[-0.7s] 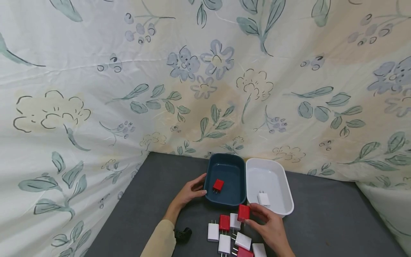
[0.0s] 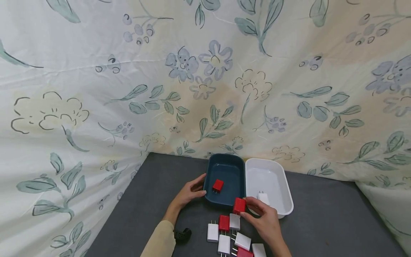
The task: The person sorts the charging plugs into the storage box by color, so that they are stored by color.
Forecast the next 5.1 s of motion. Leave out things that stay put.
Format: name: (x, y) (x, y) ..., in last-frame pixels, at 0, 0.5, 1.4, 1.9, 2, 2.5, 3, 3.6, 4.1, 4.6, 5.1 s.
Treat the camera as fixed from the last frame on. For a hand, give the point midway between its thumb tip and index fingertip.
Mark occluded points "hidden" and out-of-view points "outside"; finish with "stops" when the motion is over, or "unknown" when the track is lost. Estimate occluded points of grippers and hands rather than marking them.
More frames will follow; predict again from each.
red charging plug: (240, 206) (240, 201) (235, 193) (234, 190) (234, 189) (232, 186) (229, 182) (227, 177) (230, 174) (229, 186) (229, 186)
right hand: (244, 206) (245, 201) (240, 193) (239, 190) (239, 189) (236, 185) (234, 181) (232, 176) (235, 174) (238, 171) (236, 176)

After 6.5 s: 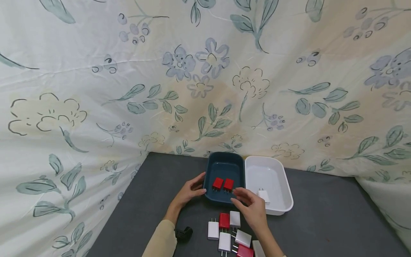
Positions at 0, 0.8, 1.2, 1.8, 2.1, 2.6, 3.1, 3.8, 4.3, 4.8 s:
red charging plug: (224, 220) (224, 220) (224, 220) (224, 220) (224, 219) (226, 216) (226, 212) (226, 198) (225, 192) (224, 186)
right hand: (234, 195) (227, 213) (225, 216) (224, 219) (224, 219) (227, 215) (227, 210) (228, 196) (227, 189) (226, 184)

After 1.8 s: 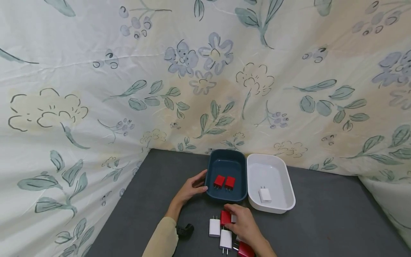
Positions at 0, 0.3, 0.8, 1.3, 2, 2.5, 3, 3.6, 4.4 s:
red charging plug: (225, 218) (226, 217) (227, 214) (228, 210) (228, 196) (226, 190) (226, 185) (224, 180) (227, 196)
right hand: (226, 217) (226, 217) (228, 213) (229, 208) (230, 194) (229, 187) (228, 182) (225, 178) (228, 176)

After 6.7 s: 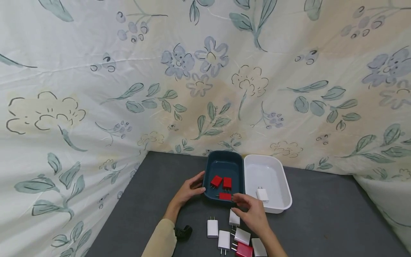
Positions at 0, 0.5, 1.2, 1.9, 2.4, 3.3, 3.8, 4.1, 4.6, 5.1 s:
white charging plug: (234, 218) (234, 218) (235, 217) (237, 213) (239, 207) (246, 196) (250, 190) (252, 188) (254, 184) (257, 179)
right hand: (233, 204) (236, 211) (236, 217) (238, 214) (241, 208) (251, 196) (254, 189) (256, 188) (259, 182) (262, 177)

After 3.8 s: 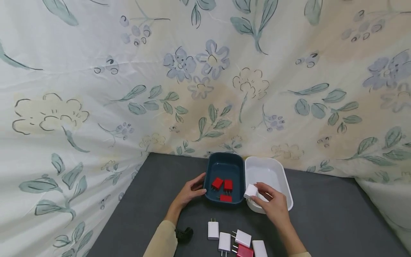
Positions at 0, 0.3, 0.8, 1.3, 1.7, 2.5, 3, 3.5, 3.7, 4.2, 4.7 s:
white charging plug: (250, 192) (253, 190) (255, 186) (258, 181) (259, 177) (260, 173) stops
right hand: (255, 191) (257, 190) (259, 185) (263, 179) (264, 175) (266, 171) (271, 170) (268, 172) (267, 173) (261, 180) (253, 190)

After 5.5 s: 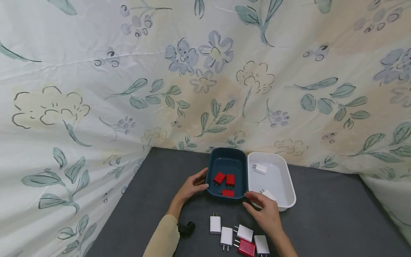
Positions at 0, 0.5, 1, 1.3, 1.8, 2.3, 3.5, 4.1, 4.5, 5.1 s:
white charging plug: (227, 236) (227, 236) (227, 236) (227, 236) (227, 236) (226, 236) (231, 227) (237, 213) (246, 203) (254, 192)
right hand: (246, 199) (240, 209) (235, 216) (231, 221) (225, 230) (224, 235) (231, 225) (239, 213) (247, 203) (257, 192)

